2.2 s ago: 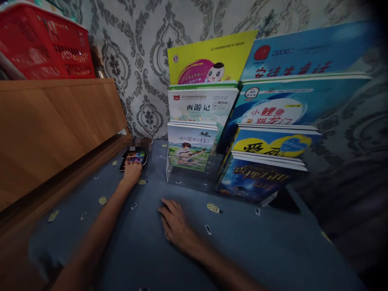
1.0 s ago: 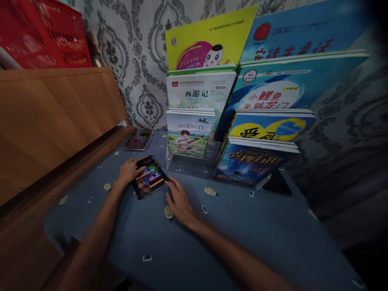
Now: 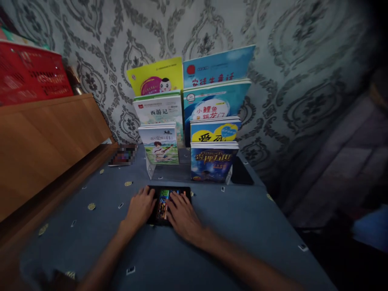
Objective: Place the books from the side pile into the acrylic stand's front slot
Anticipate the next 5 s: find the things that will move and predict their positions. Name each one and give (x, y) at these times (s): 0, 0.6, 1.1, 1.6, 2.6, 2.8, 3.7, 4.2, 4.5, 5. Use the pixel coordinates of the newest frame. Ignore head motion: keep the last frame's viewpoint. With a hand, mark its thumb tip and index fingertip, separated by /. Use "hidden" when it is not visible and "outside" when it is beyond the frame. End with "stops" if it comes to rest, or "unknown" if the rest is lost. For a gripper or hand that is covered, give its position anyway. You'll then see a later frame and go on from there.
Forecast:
black and orange book with lion cover: (166, 205) (169, 205) (170, 205) (168, 205) (165, 204) (165, 203) (194, 224) (196, 225) (195, 224) (187, 226)
left hand: (154, 199)/(155, 196) (163, 198)/(167, 189) (163, 196)/(166, 187) (163, 196)/(165, 187) (176, 228)/(176, 208) (176, 223)/(174, 212) (181, 214)/(184, 208) (186, 209)/(189, 199) (186, 208)/(187, 199) (189, 206)/(192, 202)
right hand: (167, 210)/(164, 201) (175, 204)/(177, 190) (180, 203)/(180, 190) (186, 212)/(184, 198) (184, 228)/(183, 211) (184, 225)/(183, 211) (175, 261)/(176, 262) (187, 219)/(186, 215) (204, 201)/(200, 195) (210, 194)/(211, 205)

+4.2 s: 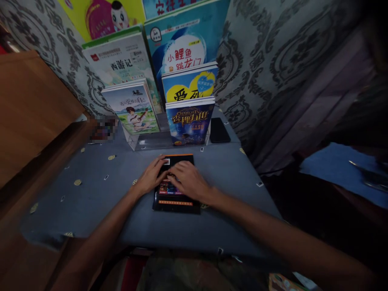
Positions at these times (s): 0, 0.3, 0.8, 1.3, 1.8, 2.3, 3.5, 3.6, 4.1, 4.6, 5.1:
black and orange book with lion cover: (176, 182) (176, 181) (169, 183) (167, 184) (167, 184) (167, 184) (176, 170) (176, 171) (176, 171) (174, 173) (173, 172)
left hand: (167, 171)/(170, 162) (167, 169)/(169, 163) (170, 168)/(173, 165) (189, 184)/(183, 175) (186, 180)/(186, 176) (187, 180)/(183, 176) (185, 196)/(189, 184) (185, 195)/(188, 187) (186, 192)/(185, 191) (170, 171)/(169, 165) (156, 160)/(152, 151)
right hand: (167, 178)/(167, 175) (184, 162)/(181, 157) (188, 154)/(190, 164) (188, 154)/(191, 165) (194, 146)/(195, 160) (186, 168)/(191, 176) (186, 163)/(180, 165) (185, 164)/(181, 169) (182, 183)/(182, 176) (183, 183)/(189, 181) (184, 174)/(182, 167)

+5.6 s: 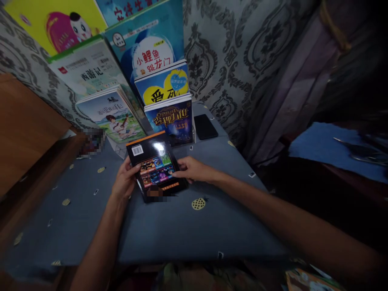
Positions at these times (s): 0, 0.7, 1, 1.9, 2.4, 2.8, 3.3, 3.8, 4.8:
black and orange book with lion cover: (155, 166) (157, 182) (166, 182) (149, 182) (150, 179) (149, 178) (157, 180) (163, 173) (164, 172)
left hand: (143, 164)/(140, 153) (147, 183)/(153, 170) (148, 174)/(155, 169) (158, 172)/(156, 166) (167, 183)/(167, 180) (166, 181)/(167, 177) (146, 171)/(145, 171) (152, 173)/(154, 166) (171, 193)/(176, 187)
right hand: (170, 175)/(171, 170) (184, 164)/(169, 160) (184, 163)/(173, 161) (175, 164)/(169, 165) (176, 160)/(171, 164) (172, 167)/(173, 176) (173, 166)/(169, 164) (176, 165)/(170, 156) (171, 184)/(165, 162)

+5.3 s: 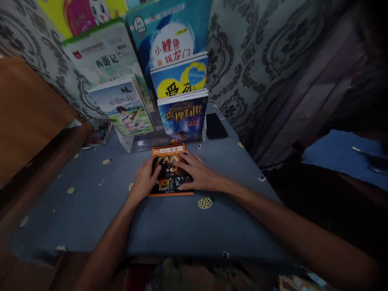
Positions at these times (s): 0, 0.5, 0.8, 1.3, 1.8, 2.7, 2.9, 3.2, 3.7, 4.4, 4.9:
black and orange book with lion cover: (170, 170) (165, 167) (158, 162) (136, 181) (127, 145) (130, 131) stops
left hand: (158, 166)/(157, 156) (150, 160)/(151, 154) (136, 160)/(143, 154) (114, 170)/(123, 174) (110, 150)/(114, 144) (112, 129)/(114, 122) (113, 126)/(110, 122) (113, 127)/(112, 126) stops
right hand: (177, 189)/(171, 164) (175, 178)/(174, 149) (173, 168)/(170, 167) (161, 176)/(146, 177) (146, 150)/(140, 146) (144, 131)/(141, 126) (145, 131)/(144, 128) (150, 130)/(148, 123) (153, 136)/(148, 127) stops

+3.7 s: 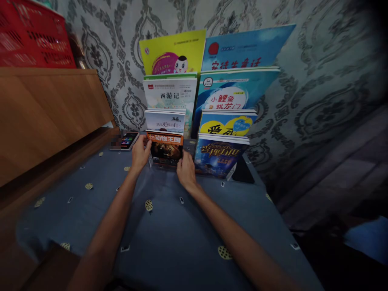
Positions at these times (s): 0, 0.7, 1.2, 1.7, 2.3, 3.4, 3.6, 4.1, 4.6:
right hand: (181, 160)/(179, 150) (180, 161)/(179, 150) (180, 160)/(179, 148) (180, 161)/(179, 148) (180, 162)/(180, 147) (180, 161)/(178, 146) (180, 161)/(177, 147) (180, 161)/(175, 151) (178, 165)/(170, 157)

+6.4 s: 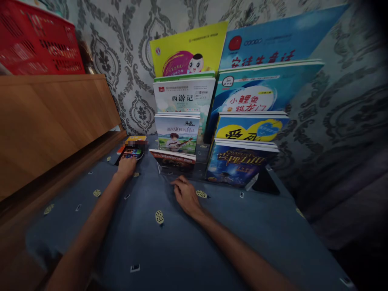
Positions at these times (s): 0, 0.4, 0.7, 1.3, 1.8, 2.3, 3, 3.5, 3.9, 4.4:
black book with red trim: (130, 154) (131, 173) (143, 199) (144, 212) (191, 245) (250, 260) (245, 252) (245, 252) (244, 255) (221, 235)
left hand: (134, 161)/(135, 162) (145, 179)/(143, 183) (155, 177)/(150, 182) (146, 182)/(148, 177) (189, 207)/(191, 197) (218, 201)/(225, 196) (206, 205)/(215, 198) (214, 210)/(215, 202) (216, 218)/(218, 205) (213, 207)/(218, 200)
right hand: (177, 186)/(168, 185) (176, 187)/(168, 185) (176, 186)/(168, 185) (175, 187)/(167, 185) (206, 194)/(198, 192) (239, 213)/(225, 210) (213, 233)/(206, 210) (243, 223)/(232, 209) (249, 223)/(234, 207) (256, 217)/(243, 199)

